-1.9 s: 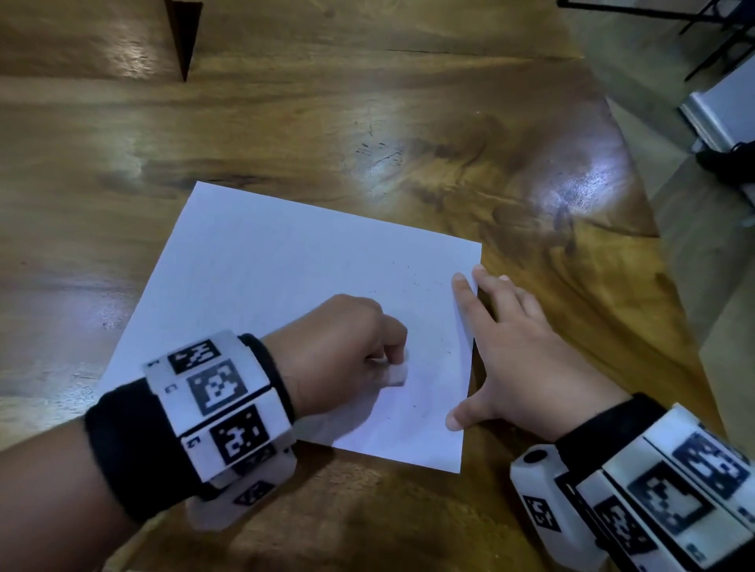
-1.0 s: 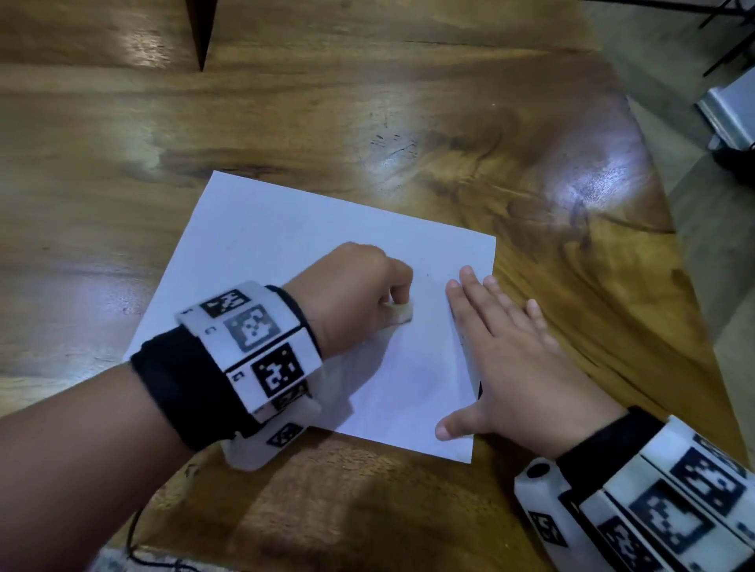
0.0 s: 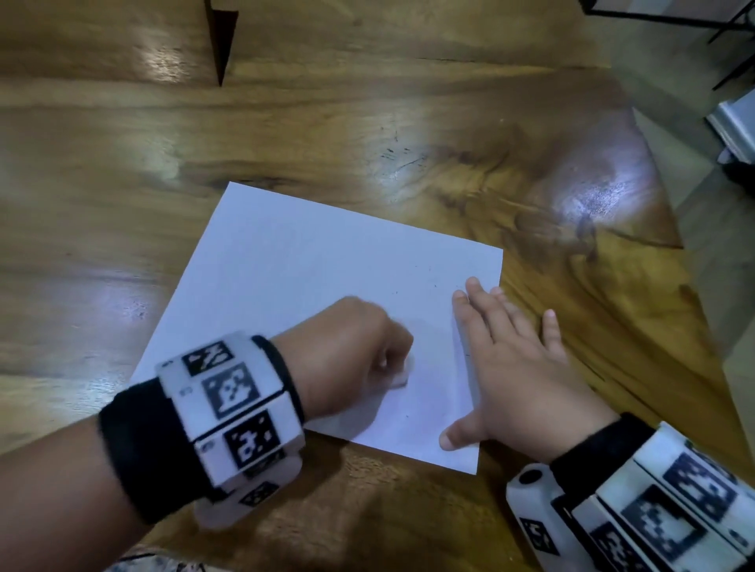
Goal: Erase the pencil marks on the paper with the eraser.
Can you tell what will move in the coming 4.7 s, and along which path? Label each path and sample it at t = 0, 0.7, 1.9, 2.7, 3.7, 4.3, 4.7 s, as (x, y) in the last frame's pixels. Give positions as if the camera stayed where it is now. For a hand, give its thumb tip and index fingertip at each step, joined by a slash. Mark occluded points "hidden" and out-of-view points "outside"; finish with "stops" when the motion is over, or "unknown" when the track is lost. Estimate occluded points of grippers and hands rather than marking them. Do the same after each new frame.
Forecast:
small white eraser: (399, 375) (402, 375) (385, 343) (379, 425) (377, 418) (378, 463) (389, 452)
white sheet of paper: (334, 318) (334, 318) (315, 356) stops
left hand: (401, 366)/(397, 371) (411, 368)/(420, 364) (403, 330)/(397, 328) (395, 412)/(374, 430) (397, 408)/(392, 404) (399, 451)/(392, 448) (410, 442)/(401, 444)
right hand: (431, 443)/(459, 285) (431, 441)/(459, 284) (429, 446)/(439, 287) (385, 436)/(400, 290) (386, 447)/(399, 295) stops

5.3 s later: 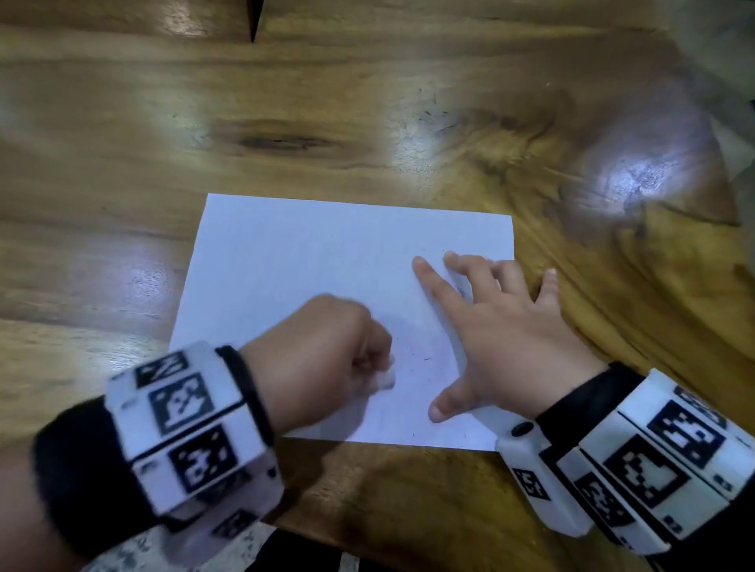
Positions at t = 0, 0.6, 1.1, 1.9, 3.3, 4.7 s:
small white eraser: (383, 379) (391, 318) (389, 282) (370, 326) (370, 410) (362, 375)
left hand: (402, 374)/(383, 370) (409, 311)/(395, 314) (406, 272)/(396, 269) (388, 319)/(368, 319) (388, 398)/(375, 406) (384, 371)/(367, 376)
right hand: (421, 418)/(419, 249) (421, 417)/(419, 251) (420, 415)/(418, 250) (420, 415)/(420, 250) (402, 423)/(396, 267) (397, 427)/(389, 269)

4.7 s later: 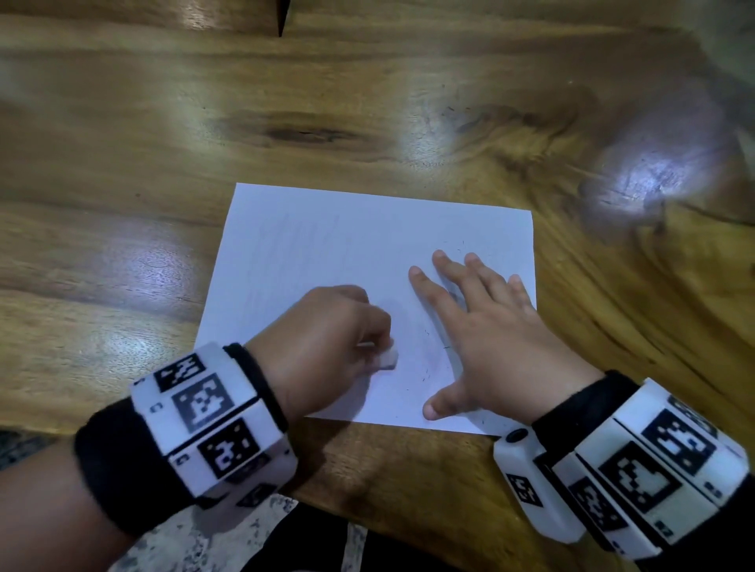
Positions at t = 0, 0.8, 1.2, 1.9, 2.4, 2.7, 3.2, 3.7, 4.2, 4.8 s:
small white eraser: (385, 359) (366, 301) (376, 328) (384, 285) (376, 288) (360, 388) (363, 389) (363, 367) (364, 342) (360, 359)
left hand: (407, 355)/(389, 360) (378, 297)/(363, 295) (392, 316)/(373, 322) (393, 276)/(390, 271) (387, 277)/(374, 274) (361, 373)/(354, 388) (366, 378)/(356, 387) (369, 358)/(346, 367) (374, 331)/(347, 342) (378, 352)/(364, 356)
right hand: (415, 411)/(411, 259) (416, 407)/(410, 254) (393, 396)/(406, 247) (394, 398)/(407, 248) (394, 399)/(402, 249) (391, 400)/(403, 247) (392, 400)/(404, 248) (391, 401)/(405, 246) (391, 397)/(425, 236) (389, 346)/(424, 223)

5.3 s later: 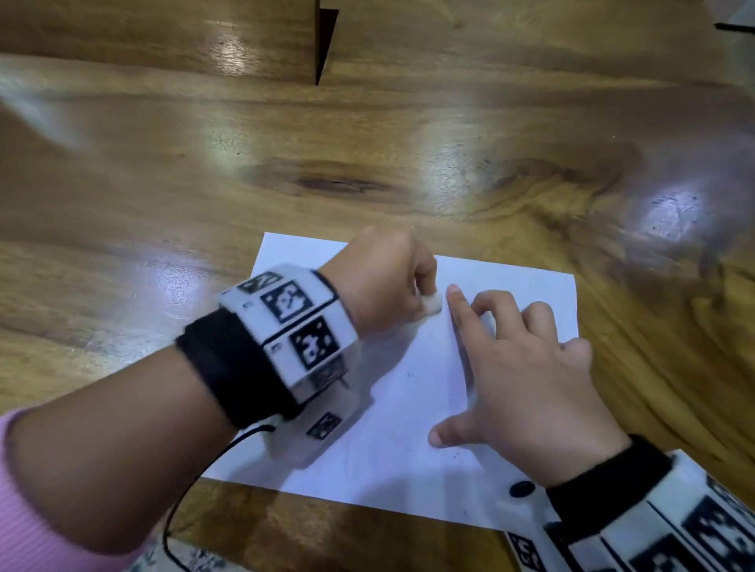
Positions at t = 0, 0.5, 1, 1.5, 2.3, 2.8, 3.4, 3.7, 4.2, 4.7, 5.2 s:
small white eraser: (429, 304) (417, 316) (391, 335) (365, 402) (398, 343) (380, 361) (360, 434) (384, 349) (381, 385) (380, 412) (377, 453)
left hand: (435, 298)/(432, 295) (424, 314)/(415, 310) (392, 334)/(386, 329) (373, 398)/(359, 393) (411, 338)/(403, 337) (395, 356)/(377, 353) (381, 418)/(357, 430) (397, 341)/(388, 337) (393, 376)/(389, 364) (394, 408)/(387, 400) (393, 445)/(380, 448)

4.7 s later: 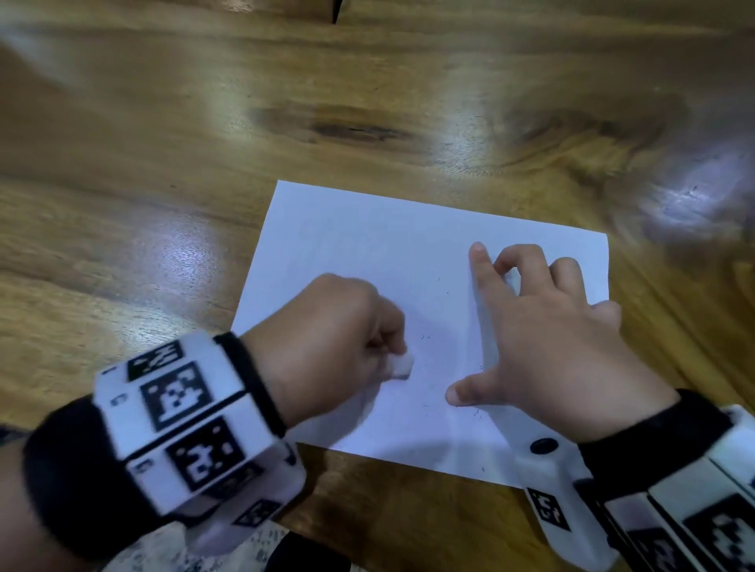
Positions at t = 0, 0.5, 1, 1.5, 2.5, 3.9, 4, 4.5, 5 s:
small white eraser: (399, 366) (396, 406) (360, 443) (371, 397) (403, 244) (410, 258) (417, 229) (419, 223) (393, 297)
left hand: (414, 361)/(407, 354) (413, 398)/(400, 400) (376, 436)/(390, 414) (377, 387)/(382, 382) (397, 244)/(404, 232) (421, 254)/(416, 243) (421, 222)/(419, 214) (425, 222)/(430, 207) (392, 289)/(399, 282)
right hand: (430, 397)/(471, 237) (432, 396)/(472, 238) (432, 398)/(470, 238) (432, 396)/(472, 238) (418, 365)/(464, 220) (421, 337)/(475, 211) (423, 338)/(477, 211) (424, 339)/(450, 214) (421, 340)/(446, 212)

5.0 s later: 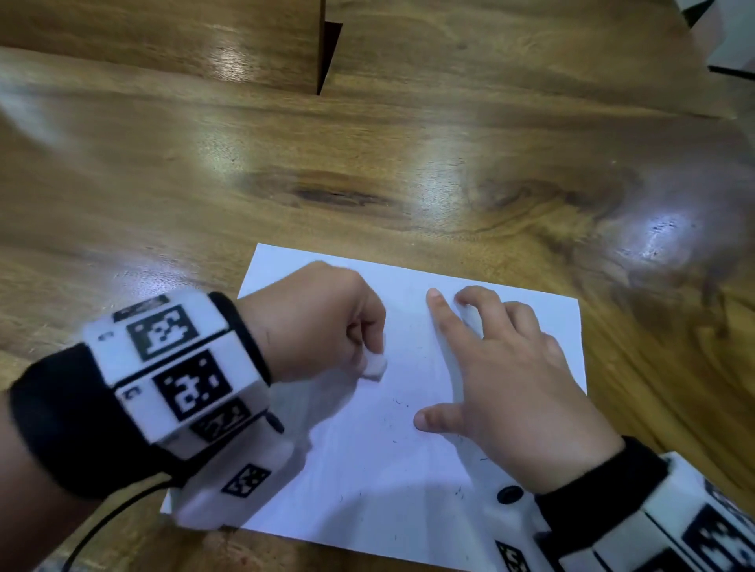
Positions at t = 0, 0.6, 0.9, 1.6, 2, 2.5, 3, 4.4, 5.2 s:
small white eraser: (373, 367) (393, 295) (373, 329) (372, 380) (354, 426) (341, 447) (347, 456) (345, 418) (353, 449)
left hand: (371, 358)/(379, 350) (395, 294)/(406, 285) (373, 322)/(378, 324) (371, 368)/(381, 364) (361, 417)/(362, 415) (351, 438)/(349, 434) (354, 443)/(348, 450) (356, 400)/(357, 383) (368, 437)/(352, 441)
right hand: (402, 412)/(425, 280) (402, 410)/(426, 275) (402, 411)/(426, 275) (402, 411)/(426, 276) (402, 411)/(427, 278) (403, 415)/(426, 280) (401, 413)/(423, 282) (375, 452)/(387, 298) (375, 452)/(388, 297)

